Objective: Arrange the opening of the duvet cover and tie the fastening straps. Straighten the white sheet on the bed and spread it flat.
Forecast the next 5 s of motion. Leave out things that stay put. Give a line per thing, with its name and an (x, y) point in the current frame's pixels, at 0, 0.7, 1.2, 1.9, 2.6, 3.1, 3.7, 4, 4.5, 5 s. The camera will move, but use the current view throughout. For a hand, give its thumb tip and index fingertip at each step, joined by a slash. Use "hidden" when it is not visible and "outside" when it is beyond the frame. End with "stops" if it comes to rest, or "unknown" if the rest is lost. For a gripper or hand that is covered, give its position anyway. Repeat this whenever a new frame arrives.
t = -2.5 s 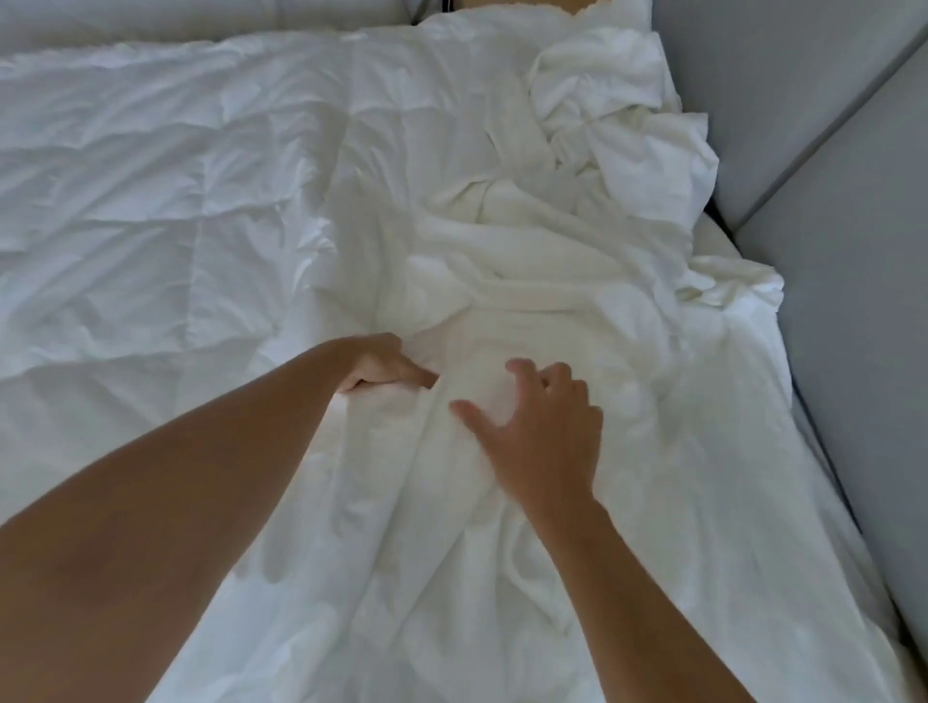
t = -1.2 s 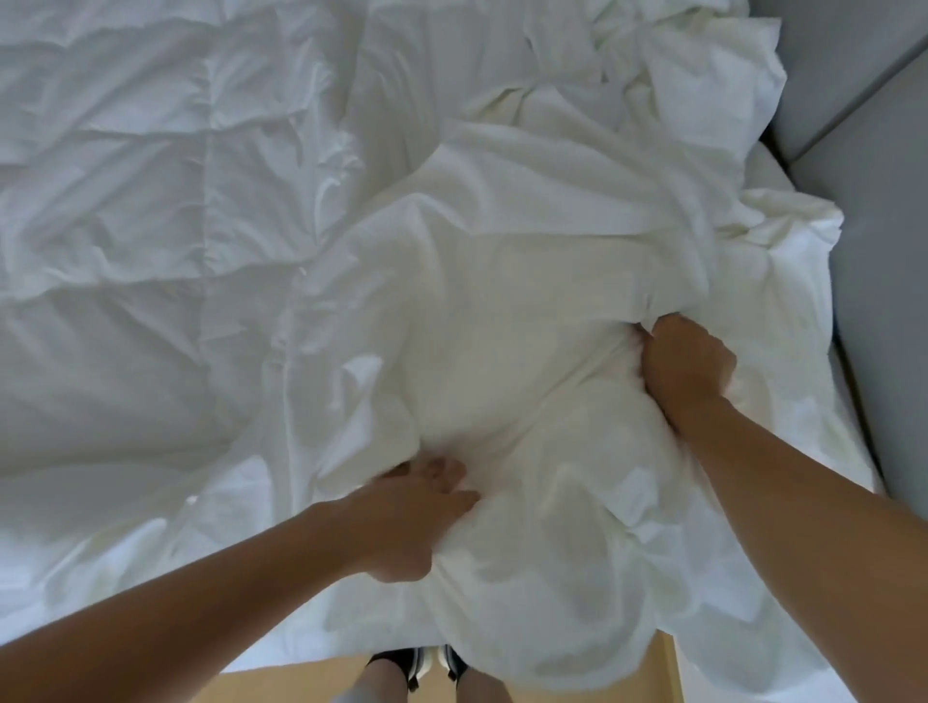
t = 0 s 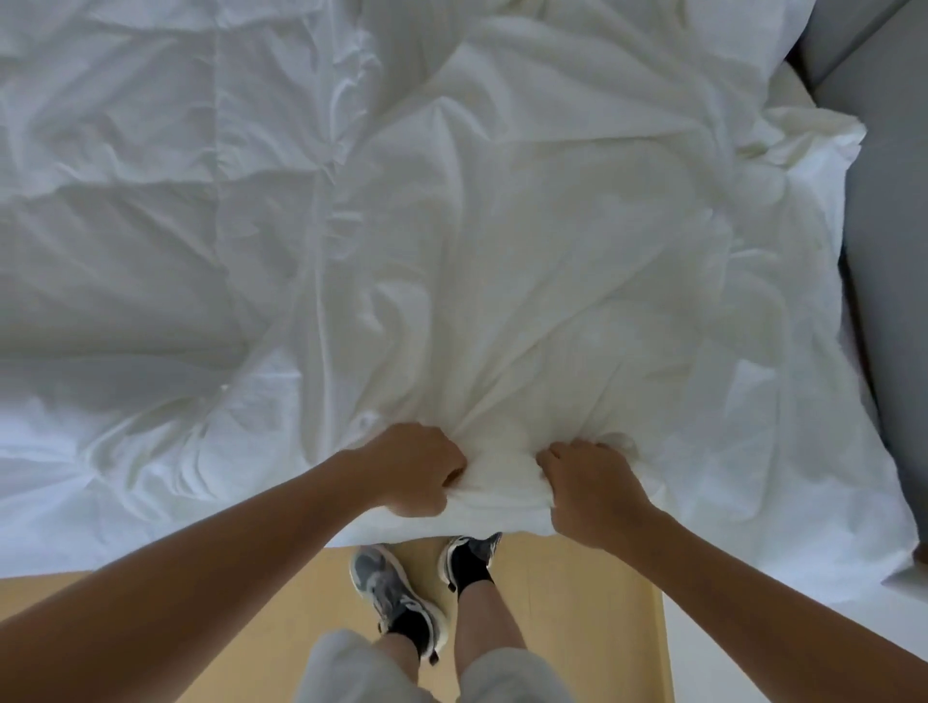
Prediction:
white duvet cover: (580, 275) (584, 269) (591, 113) stops
left hand: (417, 478)/(431, 484) (394, 482)/(387, 459) unknown
right hand: (575, 514)/(562, 490) (434, 510)/(436, 453) unknown

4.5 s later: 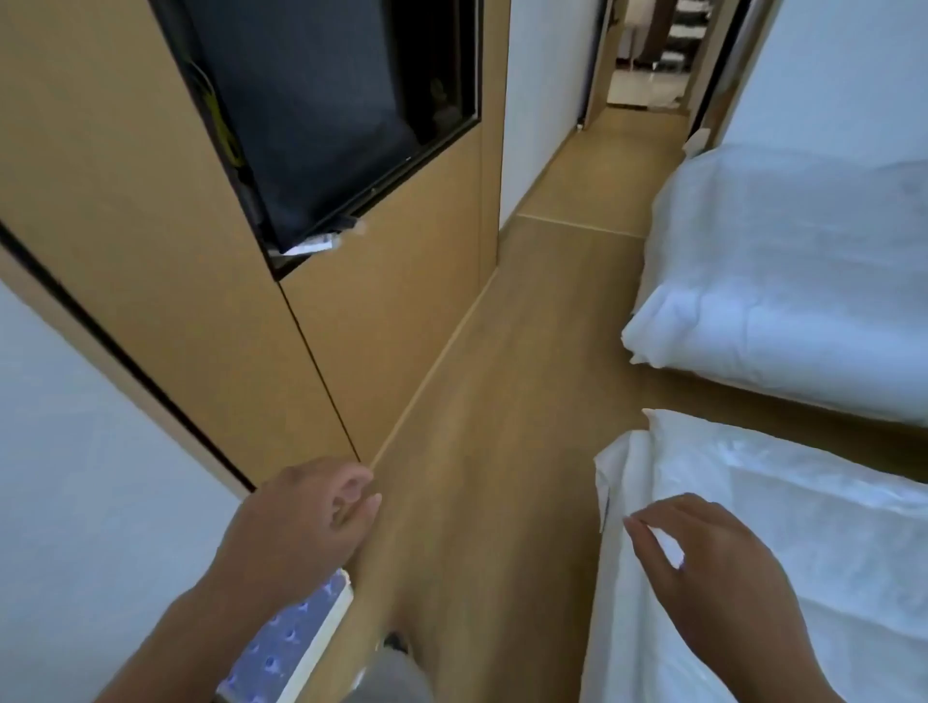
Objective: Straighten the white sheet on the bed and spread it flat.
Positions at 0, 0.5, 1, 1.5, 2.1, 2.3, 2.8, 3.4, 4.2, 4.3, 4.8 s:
left hand: (380, 496)/(373, 493) (547, 259)/(543, 258) (751, 190)/(752, 186) outside outside outside outside outside outside outside unknown
right hand: (630, 541)/(634, 542) (669, 314)/(666, 309) (827, 275)/(834, 255) outside outside outside outside outside outside unknown

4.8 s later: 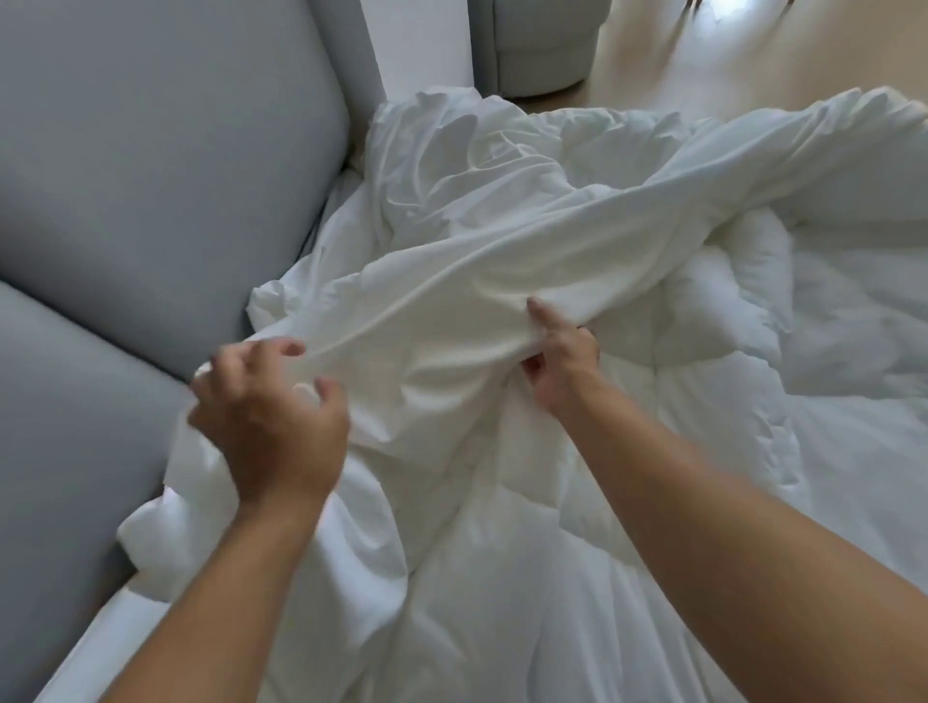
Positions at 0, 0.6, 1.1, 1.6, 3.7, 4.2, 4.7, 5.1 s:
white duvet cover: (464, 275) (481, 220) (457, 229) (434, 221) hidden (423, 267) (436, 313) (408, 322)
white quilted duvet: (710, 420) (710, 420) (710, 420) (710, 420) (710, 420) (649, 481) (646, 488) (614, 568)
left hand: (313, 382)/(294, 351) (430, 314)/(362, 222) (454, 326)/(461, 309) (399, 330)/(396, 309) unknown
right hand: (516, 301)/(536, 306) (574, 223)/(575, 212) (489, 255)/(483, 258) (488, 217)/(487, 223) unknown

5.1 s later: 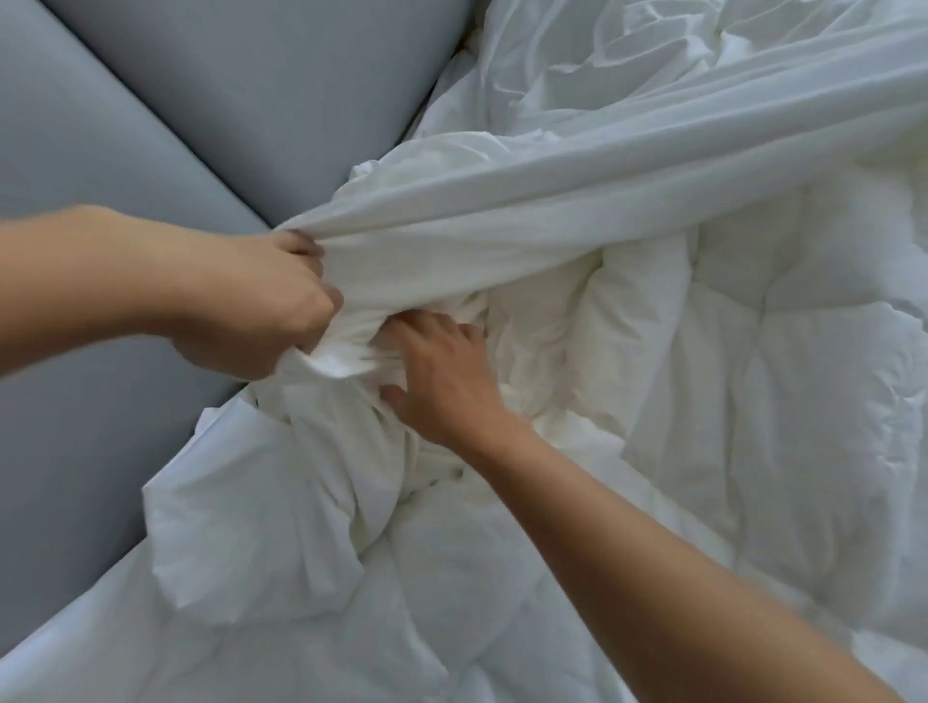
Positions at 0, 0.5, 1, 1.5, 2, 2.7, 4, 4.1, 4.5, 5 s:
white duvet cover: (493, 217) (467, 228) (455, 194) (419, 215) (420, 231) (381, 250) (455, 208) (459, 215) (463, 266) (433, 261)
white quilted duvet: (682, 464) (682, 464) (682, 464) (682, 464) (488, 514) (492, 495) (637, 471) (643, 474) (648, 520) (629, 516)
left hand: (252, 335)/(246, 346) (374, 487)/(307, 416) (287, 174)/(247, 81) (157, 201)/(169, 187) (354, 395)/(338, 373) (220, 399)/(236, 363) (315, 390)/(327, 415) (296, 436)/(305, 471) (317, 573)/(309, 587) (361, 591)/(370, 561)
right hand: (392, 388)/(391, 332) (368, 315)/(375, 334) (390, 248)/(409, 295) (380, 282)/(400, 322) (349, 264)/(373, 306) (254, 389)/(271, 403) (512, 358)/(520, 335) (531, 368)/(539, 353) (529, 378)/(563, 354) (504, 236)/(482, 264)

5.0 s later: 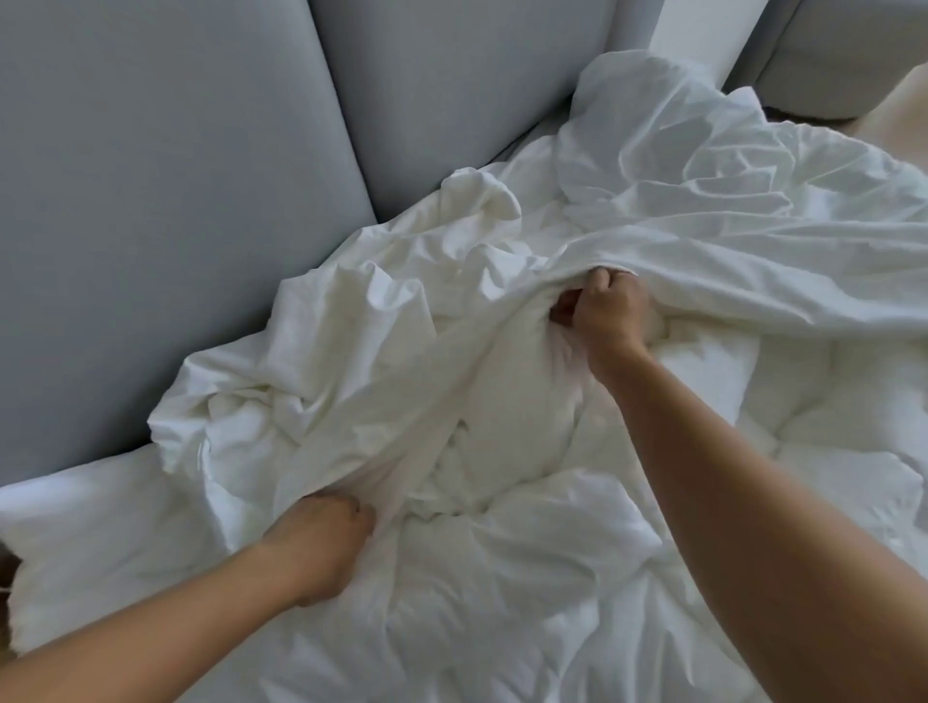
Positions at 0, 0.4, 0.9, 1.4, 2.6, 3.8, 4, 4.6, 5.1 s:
white duvet cover: (522, 275) (497, 289) (494, 293) (496, 260) (390, 353) hidden hidden hidden hidden
white quilted duvet: (624, 551) (662, 518) (662, 497) outside stops
left hand: (354, 545)/(365, 521) (343, 530)/(340, 469) (278, 579)/(269, 557) outside outside unknown
right hand: (590, 276)/(561, 293) (504, 432)/(521, 386) (476, 427)/(489, 388) (307, 702)/(299, 621) (221, 702)/(259, 669) unknown

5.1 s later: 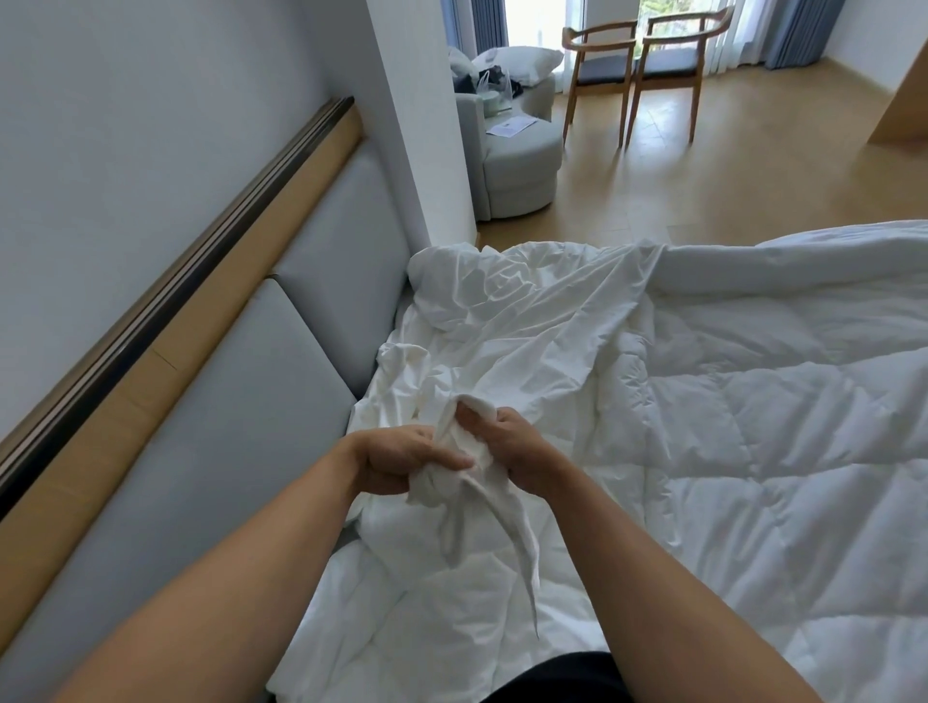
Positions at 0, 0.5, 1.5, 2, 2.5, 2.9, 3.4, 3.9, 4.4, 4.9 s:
white duvet cover: (478, 377) (476, 368) (509, 352) (514, 332) (523, 342) (517, 337) (514, 338) (513, 330) (514, 325) (517, 323)
left hand: (475, 469)/(486, 472) (484, 432)/(485, 436) (487, 482)/(509, 467) (501, 376)/(509, 399) (506, 417)/(507, 417) (497, 365)/(492, 385) (504, 404)/(502, 390) (480, 357)/(486, 367) (494, 410)/(496, 397) (483, 347)/(493, 352)
right hand: (450, 403)/(449, 433) (468, 421)/(457, 423) (479, 418)/(470, 422) (501, 425)/(481, 413) (489, 399)/(478, 399) (493, 399)/(475, 391) (498, 364)/(482, 371) (493, 395)/(474, 382) (497, 361)/(482, 367) (495, 381)/(479, 372)

